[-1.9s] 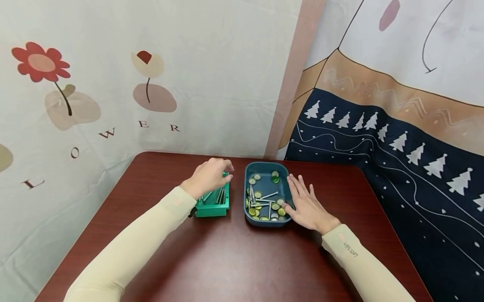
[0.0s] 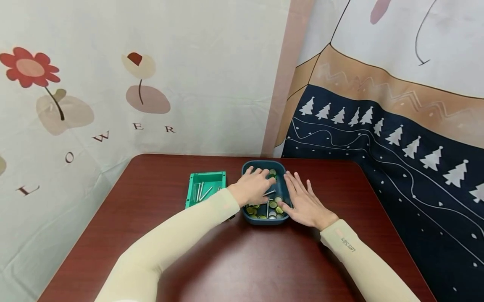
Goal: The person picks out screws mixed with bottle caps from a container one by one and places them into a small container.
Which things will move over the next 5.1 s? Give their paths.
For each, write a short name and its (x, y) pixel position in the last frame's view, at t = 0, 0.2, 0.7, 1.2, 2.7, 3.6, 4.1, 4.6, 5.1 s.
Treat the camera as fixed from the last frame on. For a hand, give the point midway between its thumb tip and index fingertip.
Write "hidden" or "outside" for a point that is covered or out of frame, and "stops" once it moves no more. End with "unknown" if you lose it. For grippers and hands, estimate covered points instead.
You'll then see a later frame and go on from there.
long silver screw: (269, 193) hidden hidden hidden (264, 192) (255, 184) (245, 181) (237, 179) (227, 177)
left hand: (266, 191) (269, 195) (270, 200) (264, 190) (259, 192) (251, 186) (241, 182) (232, 181) (224, 179)

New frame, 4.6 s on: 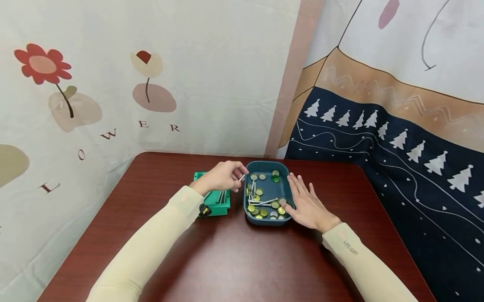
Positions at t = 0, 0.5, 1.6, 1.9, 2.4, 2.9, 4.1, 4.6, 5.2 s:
long silver screw: (241, 179) (232, 176) (217, 179) (215, 184) (218, 194) stops
left hand: (237, 180) (228, 179) (212, 180) (211, 184) (211, 183) (218, 177) (244, 179) (252, 183) (261, 187)

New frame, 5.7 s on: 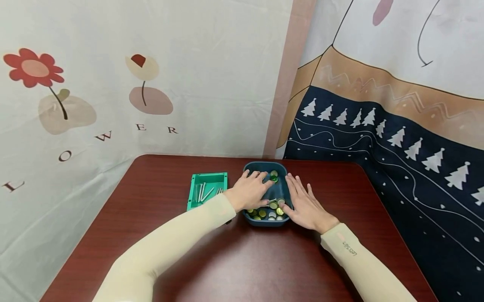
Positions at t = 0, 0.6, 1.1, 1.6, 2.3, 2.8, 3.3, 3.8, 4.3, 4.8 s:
long silver screw: (269, 201) hidden hidden hidden hidden hidden (269, 199) (268, 197) (267, 195) (264, 190)

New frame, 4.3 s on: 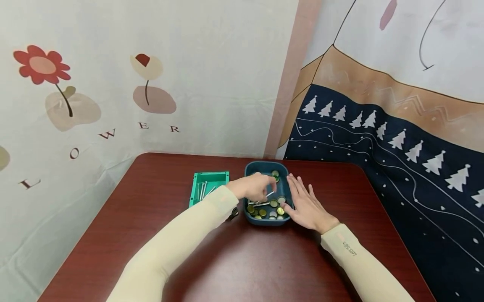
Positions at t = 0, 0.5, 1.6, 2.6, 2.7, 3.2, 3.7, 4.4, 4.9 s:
long silver screw: (268, 195) (265, 190) (255, 183) (243, 179) (241, 179) (235, 178) (231, 176) (225, 177) (220, 179)
left hand: (265, 196) (260, 191) (250, 186) (237, 182) (235, 182) (231, 180) (226, 179) (220, 180) (215, 180)

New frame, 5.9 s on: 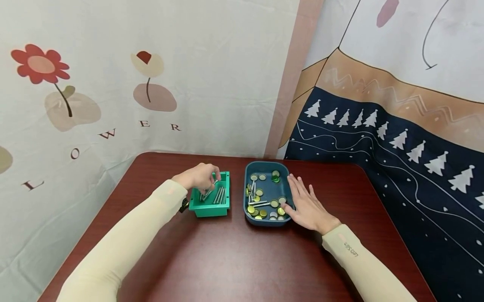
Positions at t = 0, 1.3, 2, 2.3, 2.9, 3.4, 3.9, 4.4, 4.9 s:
left hand: (210, 185) (219, 177) (226, 174) (230, 174) (241, 178) (249, 183) (258, 186) (262, 187) (262, 189)

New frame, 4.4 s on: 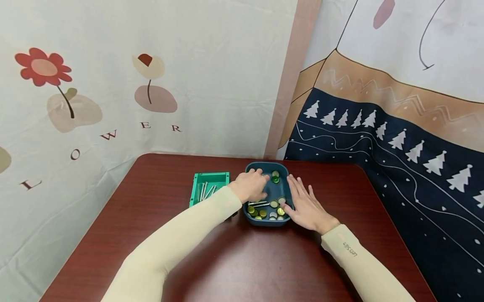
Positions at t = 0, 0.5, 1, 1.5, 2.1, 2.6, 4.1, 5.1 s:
long silver screw: hidden hidden hidden hidden hidden hidden (258, 185) (237, 179)
left hand: (262, 187) (261, 189) (261, 186) (261, 195) (259, 194) (257, 189) (254, 188) (232, 182)

